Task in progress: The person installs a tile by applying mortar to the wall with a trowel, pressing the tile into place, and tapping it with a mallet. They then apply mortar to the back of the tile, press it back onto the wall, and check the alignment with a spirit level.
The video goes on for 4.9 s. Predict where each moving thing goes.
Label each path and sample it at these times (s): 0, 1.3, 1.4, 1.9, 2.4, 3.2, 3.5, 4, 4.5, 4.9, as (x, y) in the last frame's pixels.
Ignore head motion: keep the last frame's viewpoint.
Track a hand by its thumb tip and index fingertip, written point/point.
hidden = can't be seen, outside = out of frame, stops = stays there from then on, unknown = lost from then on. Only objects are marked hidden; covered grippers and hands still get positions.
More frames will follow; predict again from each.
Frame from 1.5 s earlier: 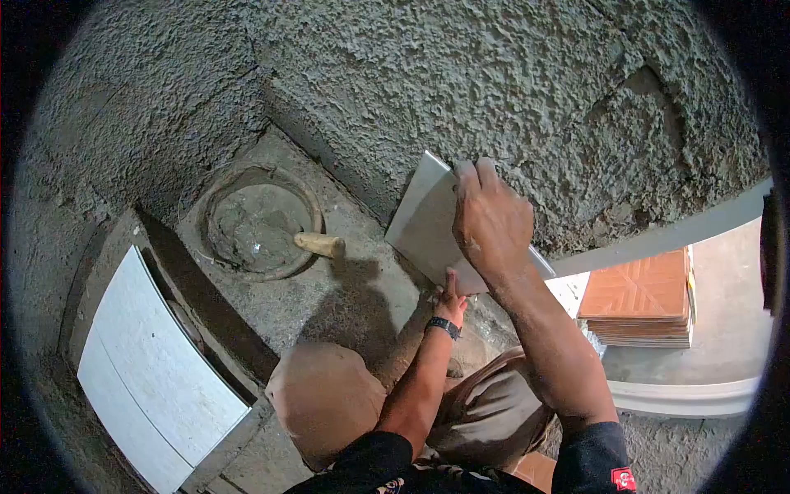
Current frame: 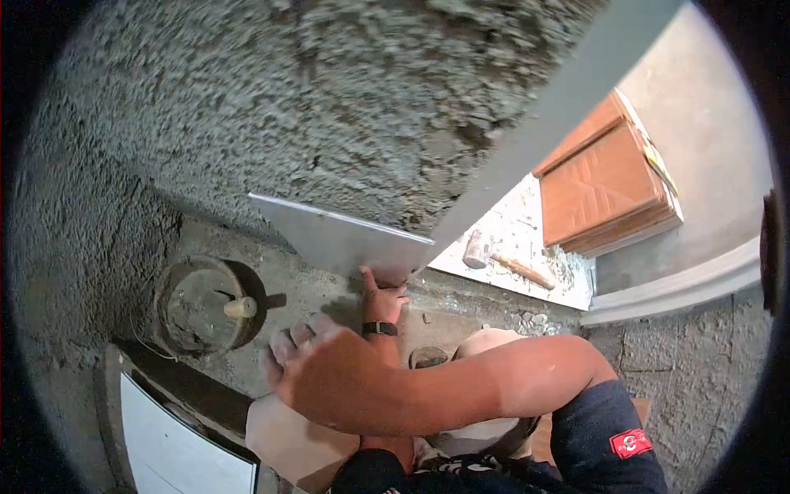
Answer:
white ceramic tile: (346, 241) (345, 243) (344, 244) (345, 243) (340, 243) (341, 240) (343, 235) (345, 236) (328, 238) (307, 242)
rubber mallet with wooden handle: (501, 261) (501, 261) (501, 261) (501, 261) (501, 261) (501, 261) (483, 251) (492, 259) (382, 333) (356, 346)
left hand: (366, 271)/(370, 267) (349, 251)/(277, 231) (348, 250)/(275, 229) (347, 248)/(276, 225) (346, 248)/(283, 236) (373, 253)/(286, 238) (377, 254)/(282, 240) (382, 257)/(290, 235) (367, 257)/(286, 233) (360, 256)/(300, 231)
right hand: (290, 381)/(288, 359) (380, 294)/(388, 292) (384, 291)/(390, 293) (385, 288)/(388, 290) (383, 291)/(390, 295) (398, 296)/(398, 293) (479, 265)/(499, 253) (504, 275)/(513, 267) (412, 344)/(414, 337) (386, 351)/(381, 336)

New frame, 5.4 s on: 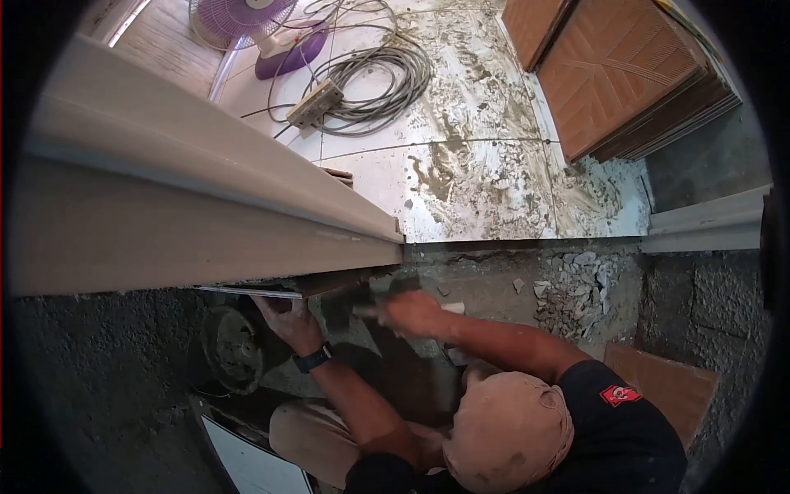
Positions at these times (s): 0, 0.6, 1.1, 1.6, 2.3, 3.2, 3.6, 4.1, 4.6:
white ceramic tile: (259, 293) (276, 300) (270, 294) (259, 294) (270, 298) (256, 285) (248, 295) (260, 290) (265, 281)
rubber mallet with wooden handle: (368, 311) (365, 328) (352, 316) (360, 318) (365, 320) (373, 320) (371, 296) (389, 328) (384, 322)
left hand: (298, 280)/(252, 278) (294, 284)/(264, 278) (300, 281)/(252, 272) (287, 291)/(229, 285) (290, 290)/(233, 284) (271, 287)/(220, 286) (274, 292)/(221, 284) (279, 285)/(221, 286) (275, 283)/(233, 289)
right hand: (394, 331)/(389, 318) (394, 336)/(396, 325) (386, 325)/(388, 312) (394, 328)/(394, 311) (400, 330)/(397, 319) (390, 337)/(382, 317) (362, 321)/(355, 299) (395, 346)/(403, 330) (409, 342)/(404, 328)

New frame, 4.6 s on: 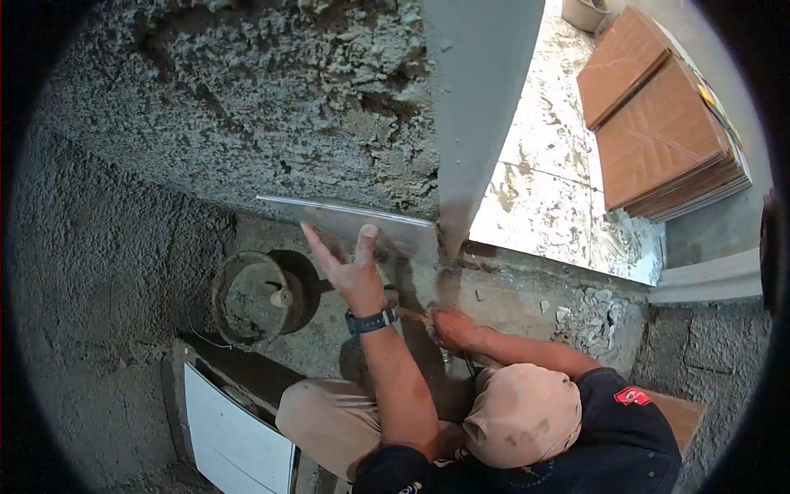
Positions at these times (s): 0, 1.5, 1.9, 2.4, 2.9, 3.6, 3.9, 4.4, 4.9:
white ceramic tile: (352, 225) (357, 223) (345, 224) (346, 223) (346, 222) (354, 219) (355, 224) (351, 223) (332, 224)
rubber mallet with wooden handle: (411, 315) (390, 295) (392, 299) (389, 272) (387, 278) (394, 285) (439, 312) (411, 314) (421, 290)
left hand: (372, 226)/(304, 226) (384, 231)/(328, 227) (384, 225)/(322, 228) (385, 224)/(324, 230) (390, 222)/(319, 231) (388, 224)/(330, 229) (372, 227)/(330, 222) (368, 227)/(333, 223) (353, 228)/(333, 220)
right hand: (438, 336)/(436, 322) (441, 320)/(442, 309) (422, 312)/(418, 292) (411, 312)/(408, 291) (397, 309)/(394, 288) (426, 314)/(422, 290) (445, 326)/(444, 311) (435, 326)/(438, 312) (443, 312)/(446, 304)

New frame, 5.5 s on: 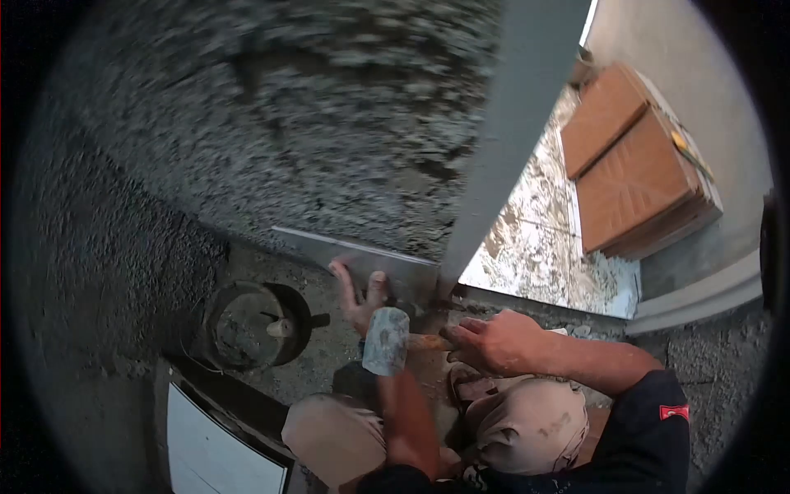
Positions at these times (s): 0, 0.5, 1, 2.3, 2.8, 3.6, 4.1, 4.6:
white ceramic tile: (364, 262) (384, 250) (381, 251) (377, 257) (354, 265) (342, 259) (342, 258) (368, 267)
rubber mallet with wooden handle: (420, 342) (373, 342) (403, 328) (391, 376) (487, 334) (572, 251) (572, 243) (574, 260)
left hand: (377, 272)/(338, 263) (393, 280)/(325, 266) (392, 282)/(318, 268) (394, 278)/(337, 266) (390, 278)/(339, 268) (385, 265)/(333, 245) (388, 262)/(330, 245) (224, 407)/(148, 248)
right hand: (461, 358)/(453, 331) (402, 343)/(364, 321) (427, 334)/(386, 308) (418, 385)/(400, 368) (534, 335)/(528, 321) (575, 271)/(580, 269) (563, 255)/(567, 254) (461, 344)/(463, 327)

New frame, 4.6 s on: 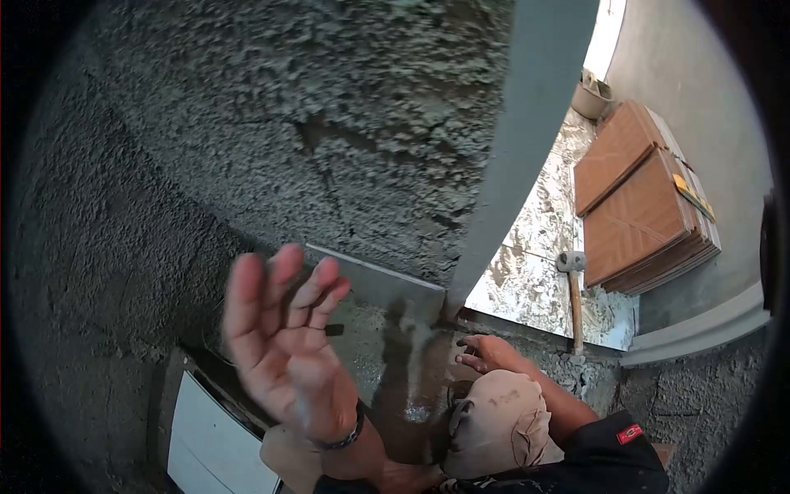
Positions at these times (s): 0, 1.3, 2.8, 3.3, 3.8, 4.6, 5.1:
trowel with wooden handle: hidden (322, 340) (458, 374) (443, 369) (451, 372) (481, 340) (501, 306)
left hand: (296, 364)/(241, 263) (209, 301)/(204, 287) (347, 248)/(306, 245) (356, 253)/(306, 246) stops
right hand: (460, 361)/(463, 346) (336, 347)/(333, 339) (453, 385)/(459, 398) (427, 383)/(438, 390) (440, 392)/(451, 397) (470, 403)/(483, 382) (517, 364)/(526, 336)

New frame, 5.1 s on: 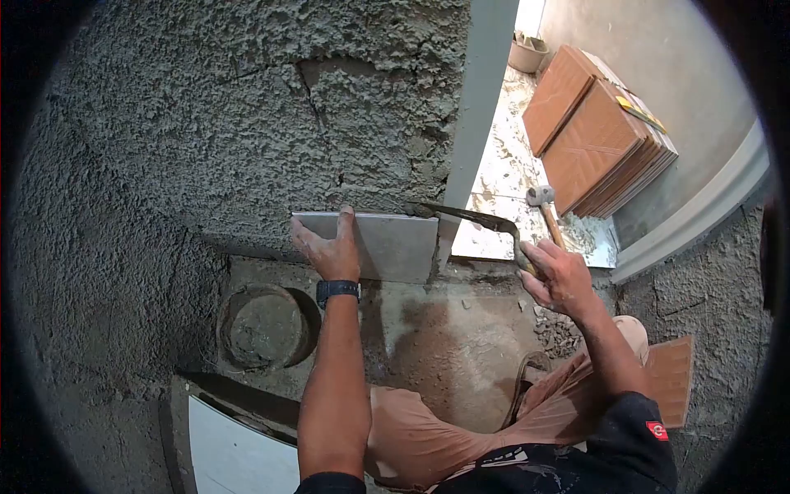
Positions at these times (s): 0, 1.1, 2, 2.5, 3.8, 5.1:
trowel with wooden handle: (494, 226) (479, 225) (488, 226) (478, 323) (471, 288) (461, 331)
right hand: (525, 276)/(525, 246) (525, 268)/(520, 239) (518, 284)/(520, 254) (469, 358)/(479, 350) (477, 314)/(492, 318) (454, 347)/(459, 350)

